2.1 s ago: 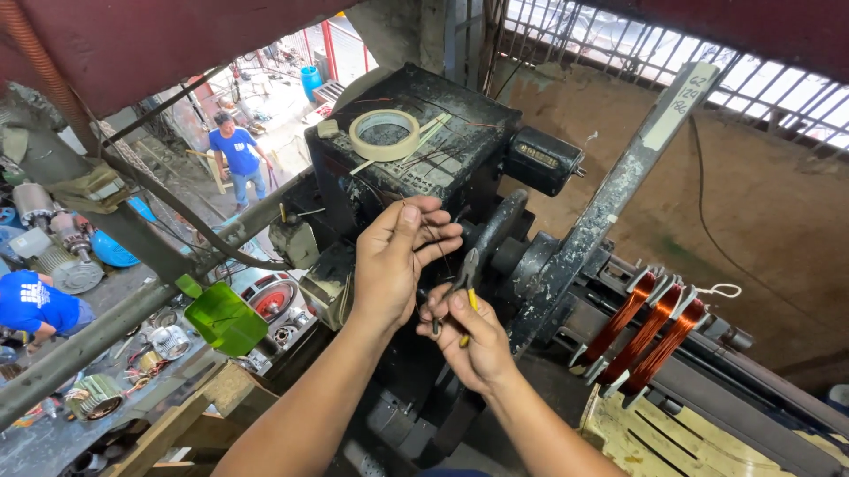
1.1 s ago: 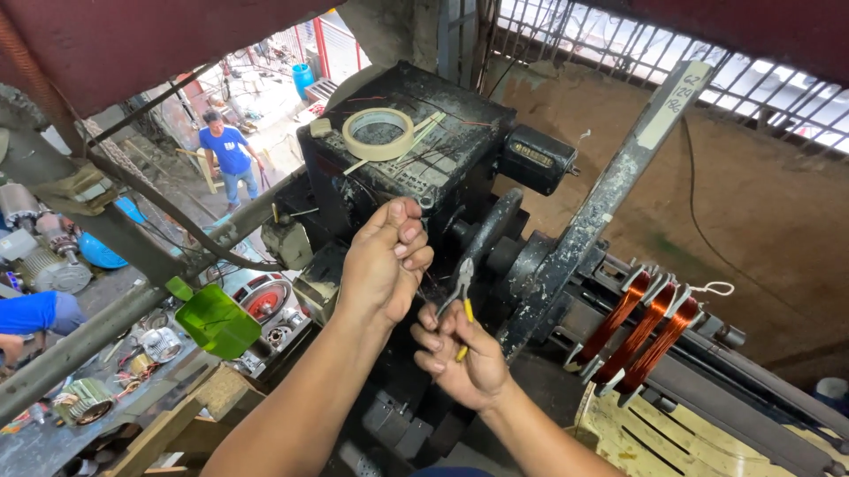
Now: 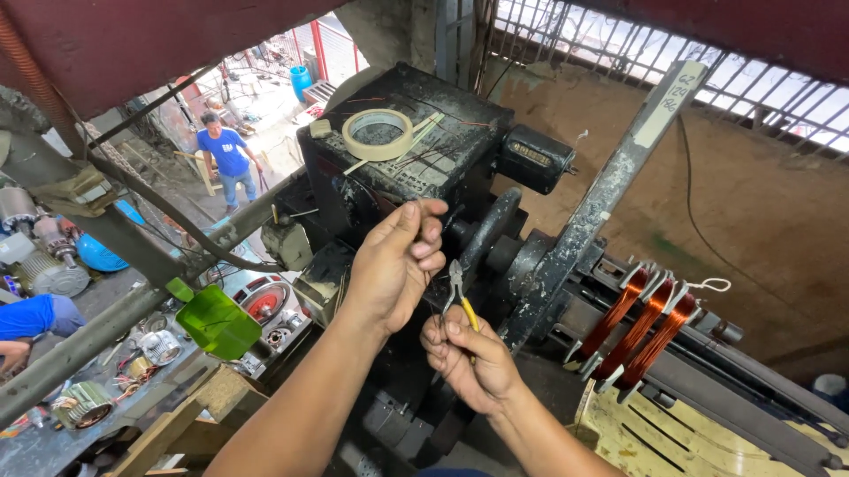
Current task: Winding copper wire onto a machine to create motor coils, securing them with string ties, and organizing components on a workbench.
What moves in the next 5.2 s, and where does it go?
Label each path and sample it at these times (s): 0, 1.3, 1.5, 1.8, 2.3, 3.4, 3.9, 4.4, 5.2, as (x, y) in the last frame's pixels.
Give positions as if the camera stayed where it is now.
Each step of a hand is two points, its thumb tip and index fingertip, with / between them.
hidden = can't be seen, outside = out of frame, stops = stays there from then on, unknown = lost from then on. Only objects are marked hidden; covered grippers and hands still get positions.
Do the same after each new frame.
yellow-handled cutting pliers: (458, 295) (464, 284) (464, 282) (465, 278) (466, 273) (522, 278) (546, 227) (492, 248) (504, 243)
bunch of thin copper wire pieces: (432, 272) (434, 247) (435, 249) (432, 249) (433, 252) (431, 156) (482, 222) (444, 226) (457, 263)
left hand: (415, 206)/(442, 206) (414, 266)/(443, 232) (419, 269)/(449, 237) (417, 263)/(447, 230) (423, 263)/(455, 235) (409, 165)/(434, 154) (447, 198)/(483, 136) (435, 198)/(428, 157) (448, 268)/(454, 234)
right hand: (444, 327)/(459, 333) (461, 302)/(466, 315) (459, 300)/(462, 311) (461, 297)/(464, 309) (460, 288)/(475, 303) (506, 284)/(524, 313) (514, 241)/(504, 231) (455, 254)/(453, 245) (472, 247)/(469, 254)

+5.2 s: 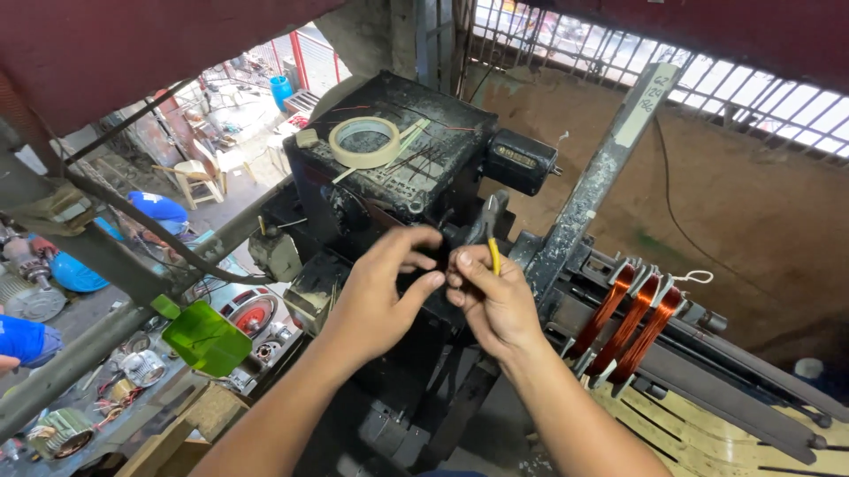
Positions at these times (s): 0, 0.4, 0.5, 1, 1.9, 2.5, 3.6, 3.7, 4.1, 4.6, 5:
yellow-handled cutting pliers: (492, 246) (490, 254) (494, 279) (505, 298) (571, 261) (449, 112) (449, 127) stops
bunch of thin copper wire pieces: (446, 269) (450, 278) (449, 278) (453, 287) (419, 166) (411, 160) stops
short copper tie wire: hidden hidden hidden hidden hidden (318, 211) (587, 376) (578, 383) (592, 379) (600, 324) (601, 319)
left hand: (438, 274)/(442, 240) (443, 294)/(456, 255) (439, 298)/(455, 253) (443, 312)/(478, 260) (387, 172)/(409, 169) (324, 232)/(328, 208) (601, 300)/(600, 296) (603, 305)/(603, 296) (600, 318)/(613, 300) (597, 321)/(601, 298) (599, 321)/(604, 306)
right hand: (461, 252)/(457, 260) (462, 264)/(454, 274) (478, 287)/(467, 298) (497, 319)/(506, 331) (558, 265)/(557, 294) (442, 121)/(457, 111) (597, 388)/(587, 383) (575, 391)/(566, 389) (592, 385)/(587, 383) (614, 335)/(615, 337) (610, 321)/(609, 315)

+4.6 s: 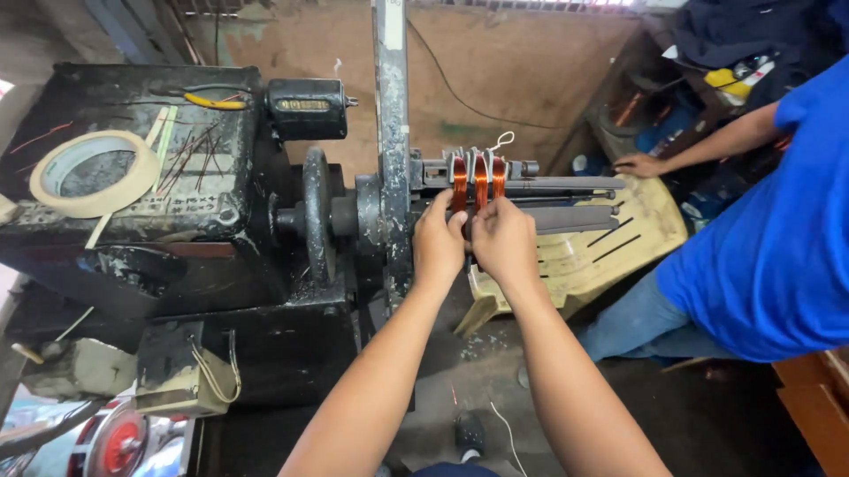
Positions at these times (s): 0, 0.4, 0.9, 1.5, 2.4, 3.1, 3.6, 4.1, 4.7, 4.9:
yellow-handled cutting pliers: (210, 98) (210, 98) (210, 98) (210, 98) (210, 98) (210, 98) (210, 98) (210, 98) (210, 98) (193, 100)
short copper tie wire: (466, 216) (464, 211) (447, 213) (458, 207) (456, 210) (461, 214) (457, 209) (455, 212) hidden hidden
left hand: (463, 215)/(454, 195) (463, 214)/(460, 199) (454, 227)/(452, 209) (466, 217)/(462, 214) (469, 221)/(461, 222) (456, 221)/(449, 211) (461, 222)/(453, 213) (468, 222)/(462, 223) (461, 258)/(450, 248) (457, 259)/(448, 245)
right hand: (480, 218)/(481, 219) (471, 209)/(467, 205) (443, 207)/(463, 215) (472, 216)/(475, 210) (446, 203)/(453, 200) (484, 207)/(486, 197) (468, 213)/(472, 205) (457, 211)/(452, 204) (268, 112)/(281, 103) (207, 104)/(215, 89)

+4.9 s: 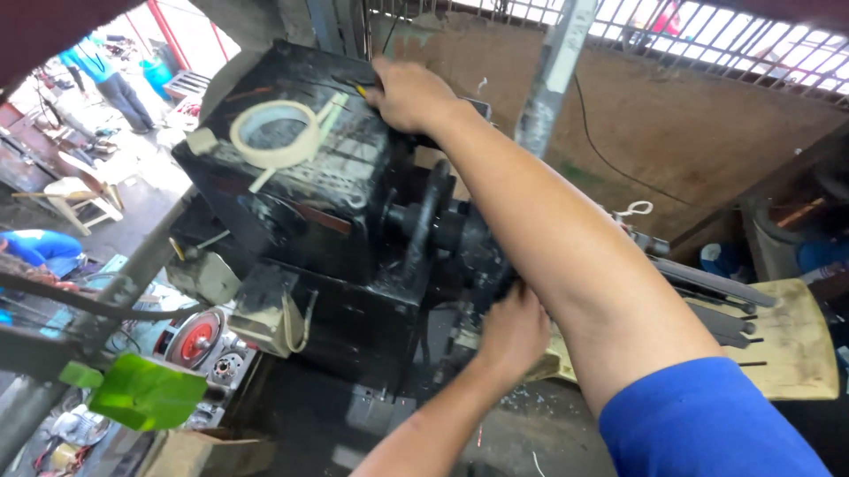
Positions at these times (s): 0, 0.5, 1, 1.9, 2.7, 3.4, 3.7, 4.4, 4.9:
yellow-handled cutting pliers: (361, 89) (445, 68) (609, 349) (562, 358) (556, 359) (554, 376) (453, 181) (384, 86) (378, 91)
long copper feed wire: hidden hidden (533, 353) (529, 388) (527, 391) (520, 456) (475, 458) (414, 413) (411, 415)
left hand: (539, 309)/(536, 291) (539, 325)/(539, 288) (543, 317)/(538, 310) (526, 358)/(529, 352) (526, 363)/(531, 358) (506, 403)/(509, 404) (455, 416)/(459, 415) (401, 387)/(410, 384) (399, 387)/(408, 385)
right hand: (371, 96)/(382, 84) (457, 83)/(463, 91) (603, 357)/(594, 365) (570, 375)/(574, 371) (563, 377)/(569, 373) (553, 386)/(565, 396) (457, 207)/(461, 201) (417, 88)/(402, 70) (404, 112)/(388, 101)

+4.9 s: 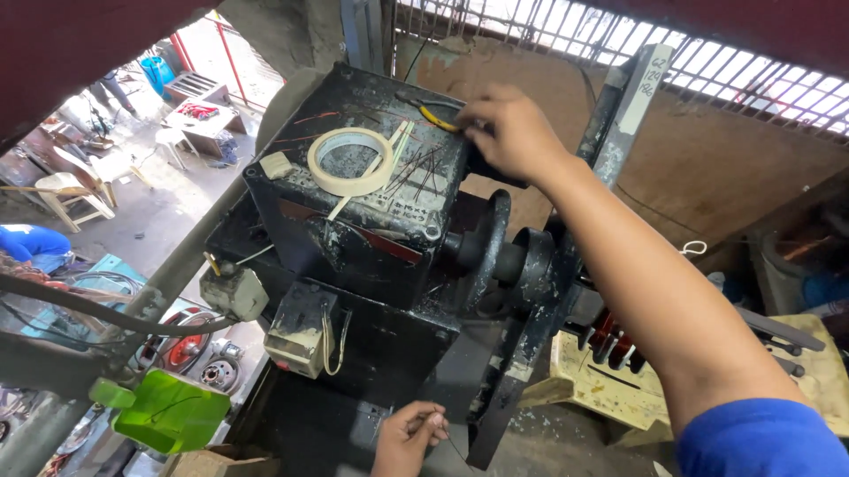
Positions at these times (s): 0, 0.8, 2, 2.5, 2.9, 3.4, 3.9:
short copper tie wire: hidden (438, 193) hidden hidden hidden (654, 358) (647, 310)
left hand: (438, 412)/(446, 410) (456, 418)/(462, 414) unknown
right hand: (468, 139)/(454, 127) (449, 229)/(445, 211) unknown

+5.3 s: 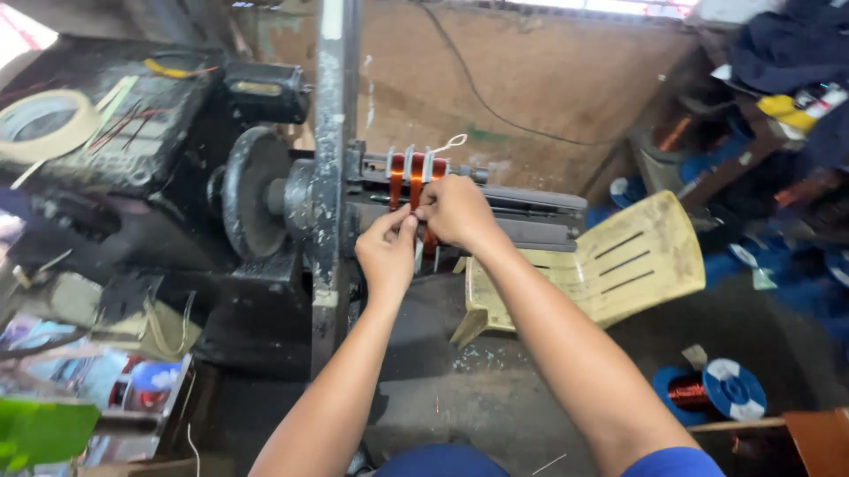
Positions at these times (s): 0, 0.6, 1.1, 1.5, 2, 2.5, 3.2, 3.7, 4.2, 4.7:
short copper tie wire: hidden hidden hidden hidden hidden hidden hidden (141, 118) (124, 104) (346, 145)
left hand: (411, 224)/(407, 208) (418, 225)/(409, 219) (411, 219)/(406, 206) (411, 221)/(408, 210) (413, 223)/(406, 214) (418, 228)/(412, 224) (255, 204)/(254, 200) (77, 137)/(72, 124) (107, 132)/(99, 117) (328, 196)/(333, 191)
right hand: (415, 213)/(420, 211) (423, 206)/(424, 209) (401, 195)/(401, 184) (423, 206)/(425, 201) (414, 205)/(421, 202) (420, 212)/(413, 210) (284, 185)/(289, 179) (154, 117)/(155, 109) (145, 106)/(140, 98) (361, 157)/(360, 150)

